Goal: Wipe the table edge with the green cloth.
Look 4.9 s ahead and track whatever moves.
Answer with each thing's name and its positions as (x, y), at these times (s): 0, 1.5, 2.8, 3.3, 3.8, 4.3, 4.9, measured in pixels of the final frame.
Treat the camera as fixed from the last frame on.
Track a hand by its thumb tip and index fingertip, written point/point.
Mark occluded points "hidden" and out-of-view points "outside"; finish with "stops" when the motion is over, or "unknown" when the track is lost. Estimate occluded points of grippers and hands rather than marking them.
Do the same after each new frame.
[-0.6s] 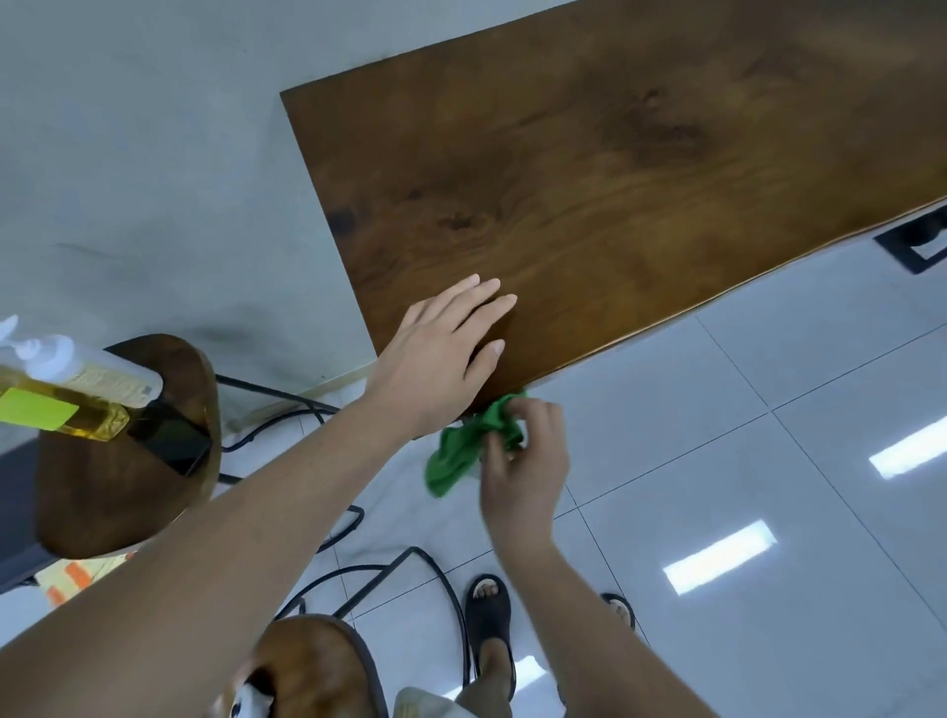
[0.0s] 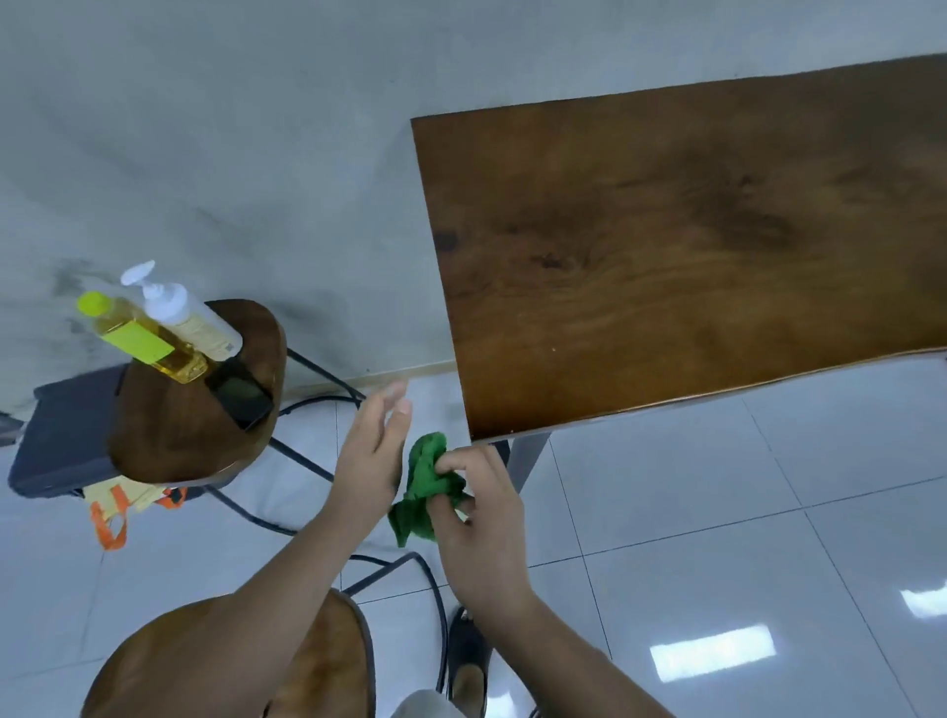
green cloth: (423, 486) (397, 227) (432, 273) (460, 406) (447, 328) (414, 173) (405, 125)
left hand: (407, 399)/(412, 385) (396, 239)/(392, 226) (428, 296)/(426, 262) (455, 439)/(450, 401) (444, 360)/(438, 319) (415, 199)/(412, 169) (408, 137)/(400, 120)
right hand: (443, 496)/(434, 473) (467, 165)/(463, 149) (463, 159)/(464, 154) (423, 220)/(424, 190) (427, 212)/(426, 193) (433, 180)/(433, 165) (429, 187)/(432, 179)

